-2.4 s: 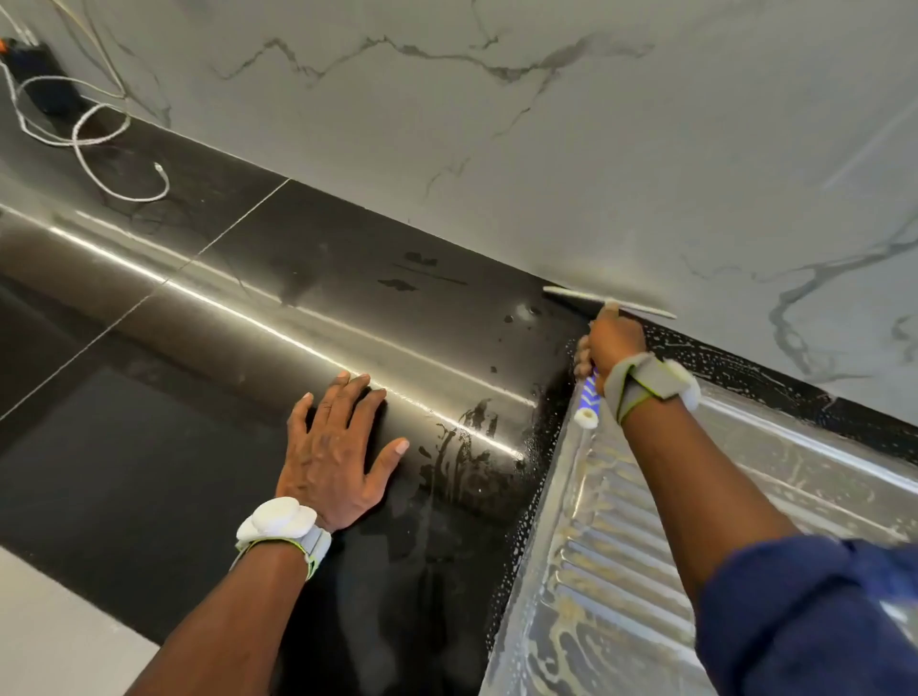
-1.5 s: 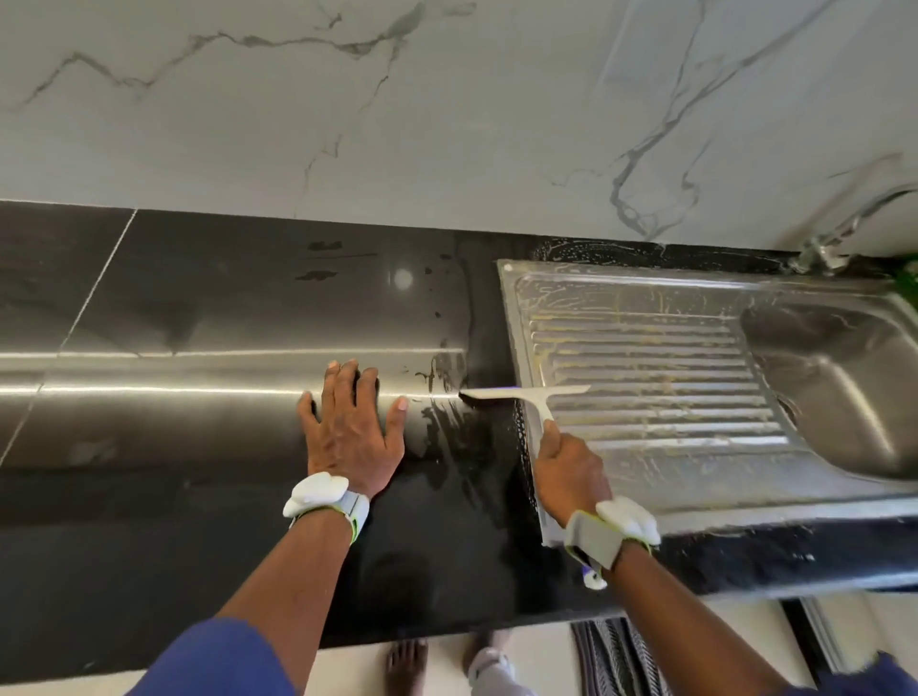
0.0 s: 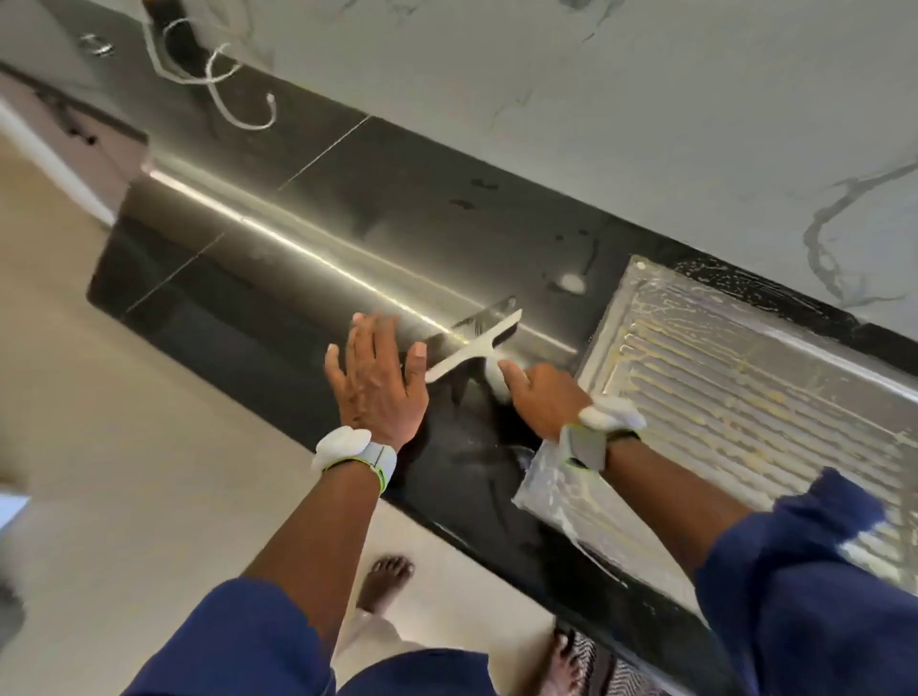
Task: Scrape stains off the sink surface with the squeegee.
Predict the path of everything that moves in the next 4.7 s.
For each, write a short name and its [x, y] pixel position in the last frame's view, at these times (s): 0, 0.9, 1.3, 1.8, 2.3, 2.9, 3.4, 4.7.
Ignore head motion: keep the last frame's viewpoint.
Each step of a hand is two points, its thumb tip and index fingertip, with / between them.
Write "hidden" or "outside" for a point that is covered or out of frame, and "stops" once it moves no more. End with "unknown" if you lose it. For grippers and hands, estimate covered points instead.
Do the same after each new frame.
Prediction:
white squeegee with blue-striped handle: [491, 359] [683, 532] [617, 512] [745, 589] outside outside outside [703, 481]
left hand: [411, 343]/[393, 323] [488, 453]/[449, 433] [485, 452]/[445, 431] [518, 480]/[472, 463] [589, 571]/[525, 552] [679, 653]/[610, 642] [690, 661]/[625, 644] [550, 513]/[485, 540]
right hand: [499, 356]/[520, 400] [731, 538]/[762, 567] [652, 523]/[692, 548] [805, 612]/[828, 634] outside outside outside [739, 499]/[745, 506]

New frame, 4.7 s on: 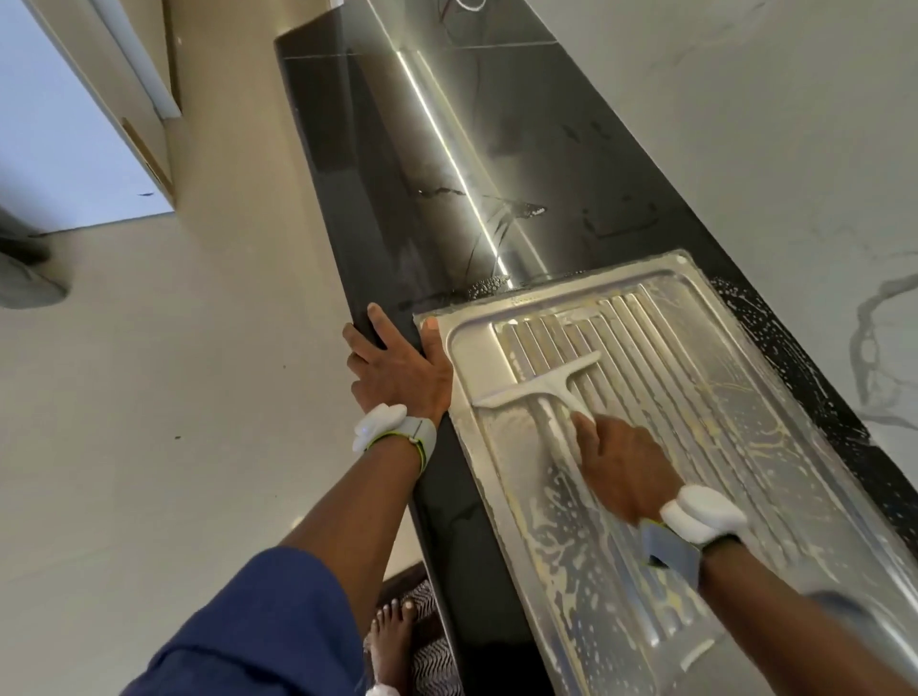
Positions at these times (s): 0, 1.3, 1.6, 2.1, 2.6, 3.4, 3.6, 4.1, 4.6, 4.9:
white squeegee with blue-striped handle: [565, 396] [561, 363] [556, 327] [630, 519] [591, 339] [693, 365] [737, 429] [754, 440] [653, 285] [615, 278]
left hand: [426, 324]/[370, 313] [427, 322]/[371, 308] [431, 322]/[374, 307] [458, 331]/[415, 303] [502, 314]/[466, 282] [503, 318]/[466, 283] [502, 318]/[467, 284] [506, 319]/[466, 287] [505, 317]/[467, 284] [503, 314]/[465, 277]
right hand: [578, 419]/[589, 451] [569, 368]/[577, 410] [564, 328]/[574, 357] [643, 546]/[646, 591] [601, 335]/[604, 376] [709, 369]/[709, 410] [751, 436]/[737, 488] [777, 446]/[767, 508] [662, 277]/[655, 320] [628, 265]/[630, 301]

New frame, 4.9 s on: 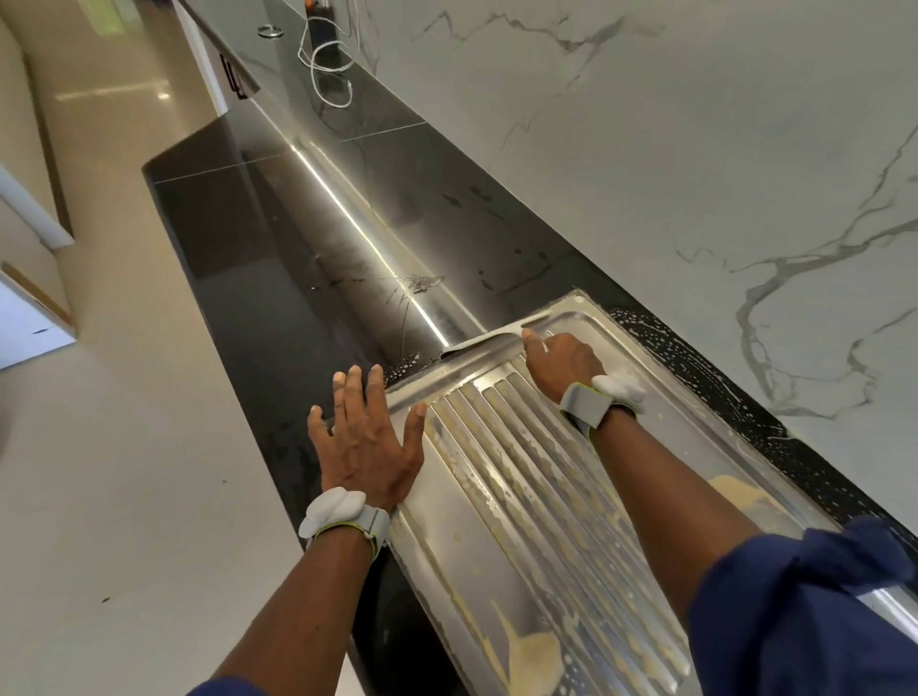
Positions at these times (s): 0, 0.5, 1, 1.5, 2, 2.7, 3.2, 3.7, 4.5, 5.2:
white squeegee with blue-striped handle: [522, 339] [500, 344] [447, 363] [478, 391] [617, 607] [574, 595] outside outside [653, 568] [670, 501]
left hand: [415, 404]/[373, 372] [391, 395]/[347, 362] [371, 389]/[318, 362] [382, 391]/[333, 363] [384, 391]/[341, 366] [411, 434]/[366, 397] [464, 631]/[383, 587] [468, 652]/[395, 603] [492, 520]/[462, 449] [563, 447]/[545, 385]
right hand: [529, 326]/[543, 356] [502, 331]/[521, 356] [447, 354]/[464, 375] [482, 387]/[506, 406] [630, 624]/[656, 672] [590, 639]/[597, 648] outside outside [654, 569]/[639, 606] [683, 500]/[676, 557]

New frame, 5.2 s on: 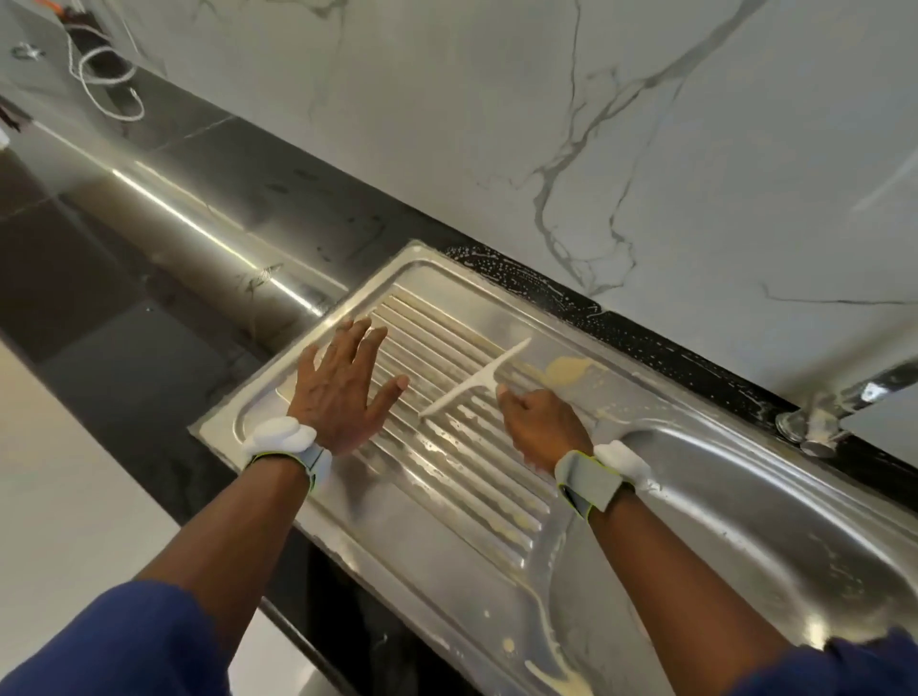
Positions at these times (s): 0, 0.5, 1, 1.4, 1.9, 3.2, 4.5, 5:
white squeegee with blue-striped handle: [493, 387] [527, 367] [580, 374] [437, 259] [483, 267] [436, 243] [695, 390] [727, 370]
left hand: [400, 375]/[380, 330] [429, 329]/[430, 296] [420, 286]/[421, 259] [390, 263]/[387, 238] [391, 262]/[387, 237] [373, 248]/[376, 230] [525, 296]/[528, 257] [554, 320]/[554, 275]
right hand: [502, 384]/[508, 429] [541, 359]/[567, 405] [595, 361]/[625, 428] [448, 240]/[477, 279] [511, 254]/[524, 270] [459, 232]/[467, 252] [730, 391]/[734, 422] [742, 367]/[723, 409]

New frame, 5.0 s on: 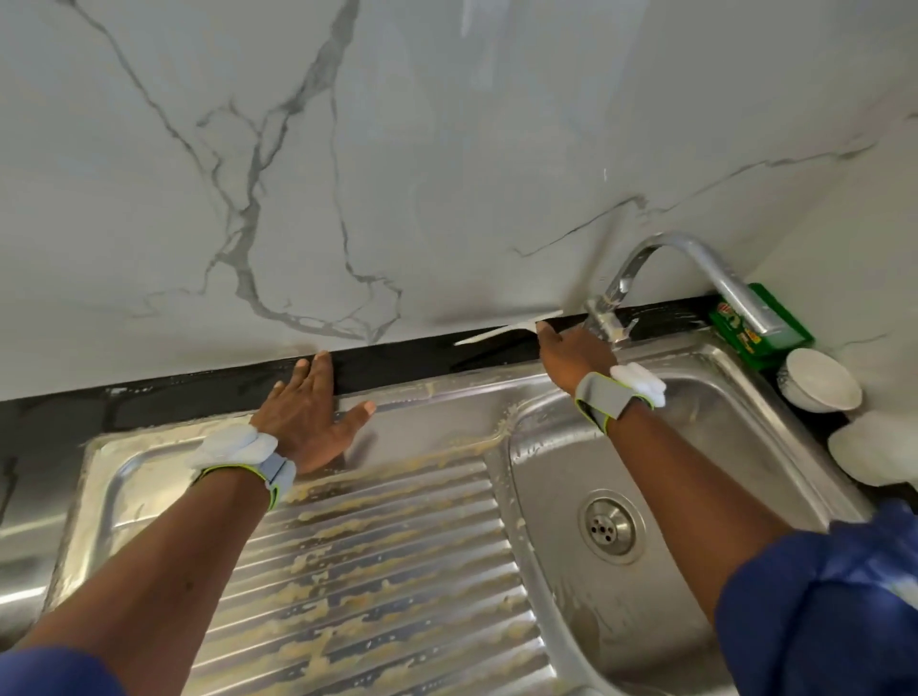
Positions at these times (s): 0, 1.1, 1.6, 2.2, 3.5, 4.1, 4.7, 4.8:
white squeegee with blue-striped handle: [534, 330] [540, 338] [563, 375] [571, 398] [719, 320] [702, 363] [652, 366] [650, 377]
left hand: [368, 398]/[324, 347] [439, 369]/[421, 343] [425, 378]/[418, 325] [450, 380]/[433, 328] [533, 405]/[501, 332] [528, 405]/[499, 332] [514, 388]/[484, 340] [515, 386]/[483, 340]
right hand: [543, 321]/[552, 362] [550, 329]/[554, 364] [578, 371]/[569, 411] [568, 387]/[568, 430] [714, 309]/[718, 340] [694, 347]/[695, 377] [655, 352]/[648, 390] [654, 363]/[647, 398]

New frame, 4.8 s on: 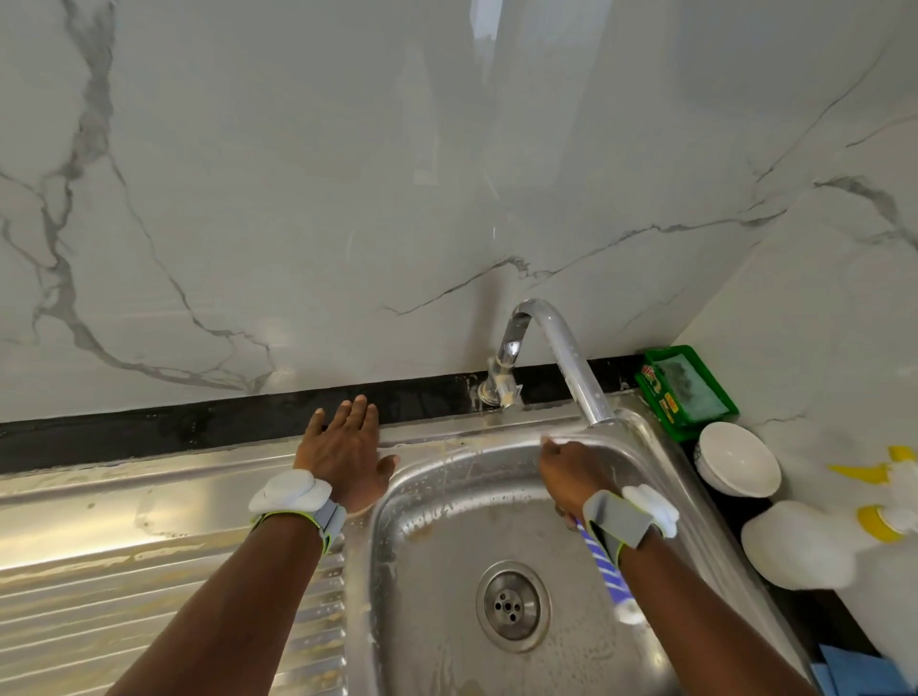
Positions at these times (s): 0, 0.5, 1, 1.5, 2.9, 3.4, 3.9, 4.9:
white squeegee with blue-striped handle: [548, 445] [614, 469] [553, 529] [220, 600] outside [2, 663] [92, 659] outside
left hand: [393, 448]/[370, 396] [398, 474]/[371, 398] [368, 473]/[348, 410] outside outside outside outside outside
right hand: [549, 431]/[546, 467] [613, 460]/[618, 497] [552, 520]/[563, 566] [200, 591]/[179, 622] outside/[26, 655] outside [65, 672]/outside outside

